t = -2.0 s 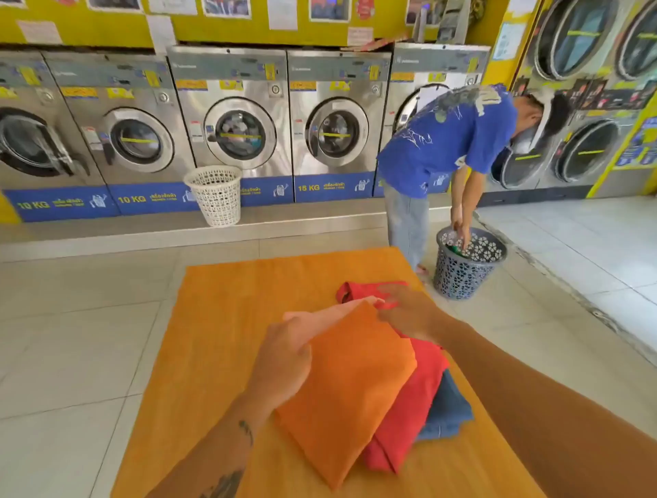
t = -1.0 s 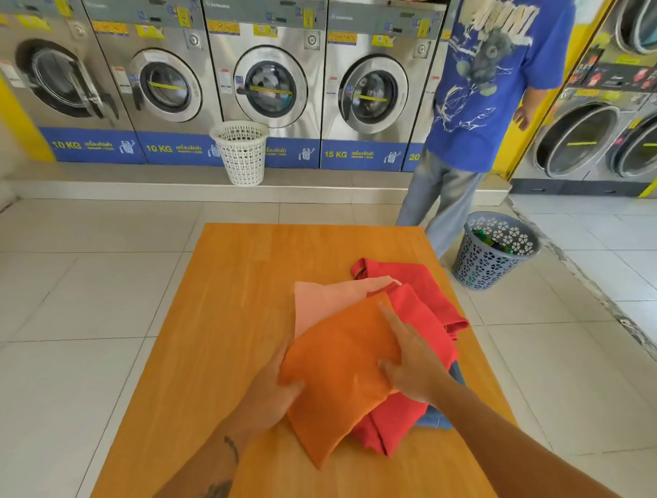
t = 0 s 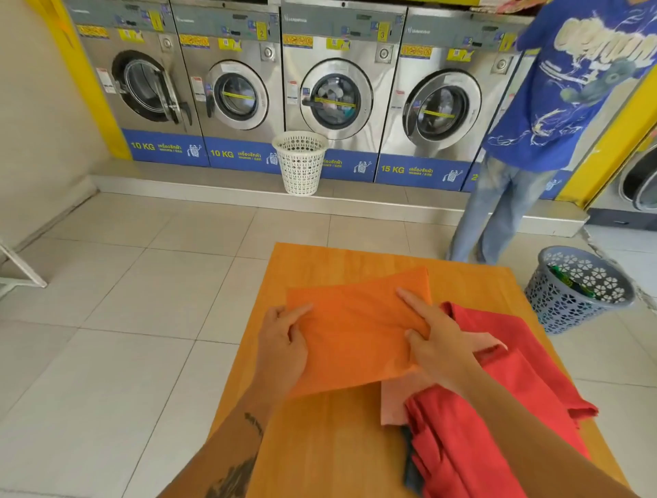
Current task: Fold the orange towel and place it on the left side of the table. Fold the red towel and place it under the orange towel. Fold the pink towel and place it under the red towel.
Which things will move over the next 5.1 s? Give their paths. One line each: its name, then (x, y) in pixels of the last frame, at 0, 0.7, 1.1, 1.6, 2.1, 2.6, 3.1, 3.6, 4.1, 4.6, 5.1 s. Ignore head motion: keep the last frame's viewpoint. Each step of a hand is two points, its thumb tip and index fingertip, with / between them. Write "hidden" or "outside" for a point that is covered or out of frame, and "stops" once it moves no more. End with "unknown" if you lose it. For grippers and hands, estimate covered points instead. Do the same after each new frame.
orange towel: (355, 333) (327, 276) (328, 272) (328, 266) stops
red towel: (488, 431) (488, 431) (488, 431) (488, 431) (486, 446) (448, 391) (318, 313) (311, 322) (306, 306) stops
pink towel: (406, 390) (406, 390) (406, 390) (406, 390) (406, 390) (406, 390) (406, 390) (406, 390) (435, 373) (458, 389) (401, 384)
left hand: (294, 322)/(314, 302) (289, 258)/(296, 250) (288, 271)/(294, 254) (412, 368)/(420, 347) (478, 477)/(470, 408) (400, 373)/(419, 337) (277, 288)/(296, 266) (274, 299)/(283, 280) (388, 364)/(389, 336) (421, 384)/(431, 349) (360, 370)/(372, 341)
right hand: (410, 331)/(399, 288) (357, 275)/(361, 255) (373, 290)/(377, 270) (516, 379)/(507, 343) (529, 430)/(540, 367) (511, 374)/(497, 339) (354, 305)/(352, 283) (353, 327)/(350, 302) (470, 364)/(475, 333) (488, 398)/(476, 359) (455, 392)/(440, 351)

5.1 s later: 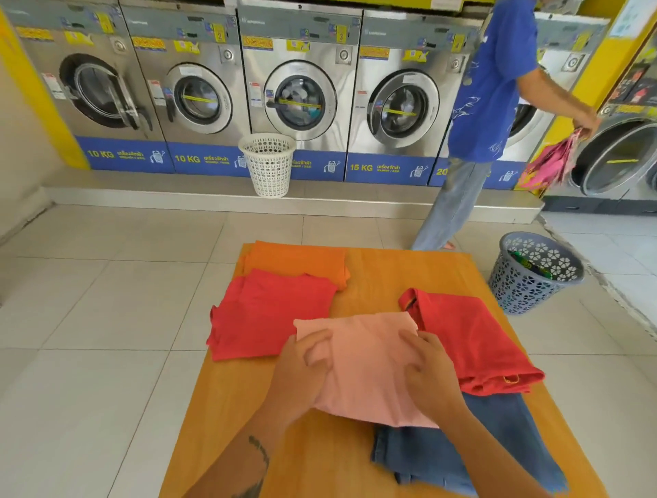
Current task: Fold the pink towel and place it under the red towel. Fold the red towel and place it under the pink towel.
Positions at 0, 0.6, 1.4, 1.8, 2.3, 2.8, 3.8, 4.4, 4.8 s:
pink towel: (364, 368) (269, 378) (259, 357) stops
red towel with dark trim: (472, 339) (472, 339) (461, 341) (439, 348) (435, 352) (416, 359) (252, 480) (209, 469) (209, 469)
folded blue denim cloth: (467, 444) (467, 444) (467, 444) (467, 444) (467, 444) (467, 444) (467, 444) (467, 444) (458, 413)
left hand: (325, 359)/(335, 330) (206, 381)/(219, 350) (442, 331)/(445, 310) (458, 300)/(456, 289) (449, 311)/(466, 288) (423, 314)/(442, 291) (170, 494)/(192, 452) (308, 405)/(331, 389) (412, 388)/(386, 351)
right hand: (416, 371)/(402, 334) (313, 393)/(311, 351) (512, 384)/(531, 356) (501, 354)/(525, 342) (504, 365)/(506, 335) (499, 366)/(487, 322) (301, 449)/(274, 439) (405, 418)/(398, 385) (500, 417)/(510, 387)

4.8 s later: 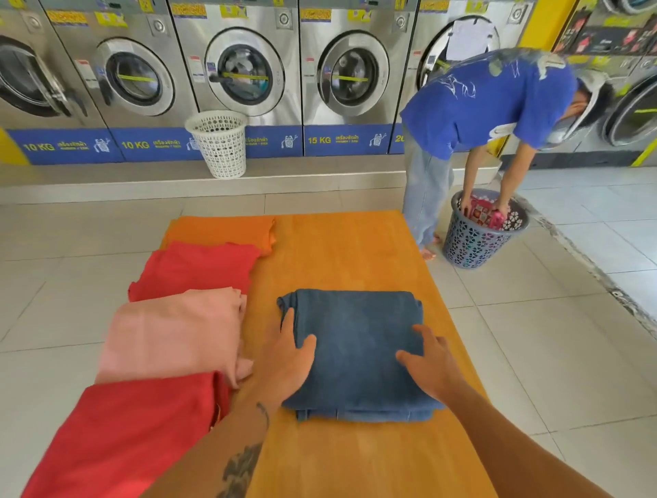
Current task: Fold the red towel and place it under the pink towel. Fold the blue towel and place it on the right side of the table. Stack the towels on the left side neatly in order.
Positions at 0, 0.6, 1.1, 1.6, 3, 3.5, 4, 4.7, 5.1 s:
red towel: (197, 272) (197, 272) (197, 272) (197, 272) (184, 259) (159, 237) (192, 218) (152, 215) (152, 215)
pink towel: (177, 337) (177, 337) (177, 337) (177, 337) (177, 337) (177, 337) (177, 337) (177, 337) (196, 342)
folded blue denim cloth: (357, 351) (365, 320) (359, 252) (358, 248) (364, 248) stops
left hand: (314, 334)/(295, 304) (320, 311)/(306, 278) (324, 249)/(318, 226) (313, 252)/(310, 236) (171, 275)/(176, 257) (162, 262)/(168, 240) (191, 232)/(198, 219) (142, 304)/(147, 284) (160, 336)/(160, 305)
right hand: (398, 351)/(413, 324) (397, 318)/(393, 285) (390, 249)/(393, 230) (388, 255)/(391, 238) (228, 270)/(221, 259) (219, 257)/(205, 241) (252, 231)/(253, 217) (246, 280)/(253, 258) (205, 325)/(228, 288)

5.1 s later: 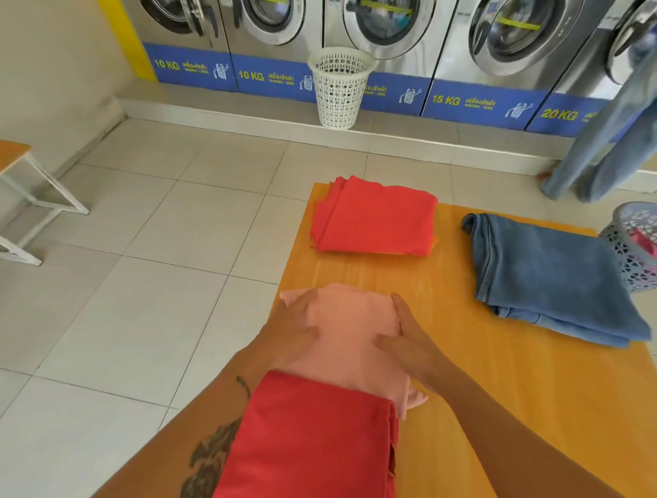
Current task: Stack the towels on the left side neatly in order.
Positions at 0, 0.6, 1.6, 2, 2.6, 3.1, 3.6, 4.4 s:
pink towel: (347, 341) (369, 285) (371, 198) (413, 194) stops
red towel with dark trim: (313, 442) (313, 442) (313, 442) (313, 442) (312, 460) (340, 414) (359, 394) (360, 286)
left hand: (316, 327)/(315, 289) (338, 265)/(337, 239) (321, 207)/(333, 184) (287, 287)/(299, 262) (269, 411)/(270, 375) (297, 374)/(297, 339) (328, 371)/(316, 325) (321, 259)/(324, 233)
right hand: (372, 334)/(393, 292) (417, 285)/(400, 252) (417, 225)/(419, 201) (393, 299)/(393, 271) (369, 426)/(372, 376) (391, 386)/(387, 339) (391, 382)/(409, 338) (389, 277)/(396, 243)

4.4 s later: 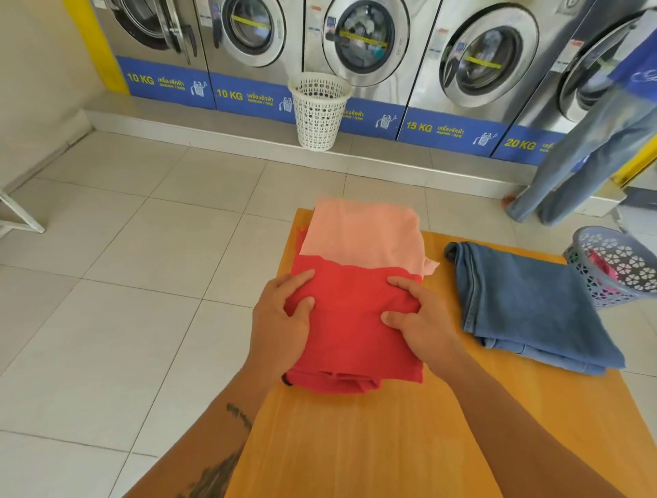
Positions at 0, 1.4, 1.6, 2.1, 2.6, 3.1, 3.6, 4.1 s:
red towel with dark trim: (351, 323) (376, 220) stops
left hand: (310, 296)/(314, 267) (365, 215)/(364, 202) (358, 212)/(358, 200) (352, 210)/(341, 196) (364, 209)/(367, 196) (360, 214)/(358, 202) (358, 214)/(358, 203) (362, 221)/(357, 202)
right hand: (380, 312)/(386, 277) (378, 218)/(387, 203) (380, 218)/(391, 204) (381, 228)/(394, 206) (376, 213)/(379, 195) (393, 210)/(409, 205) (378, 218)/(395, 201) (420, 224)/(431, 219)

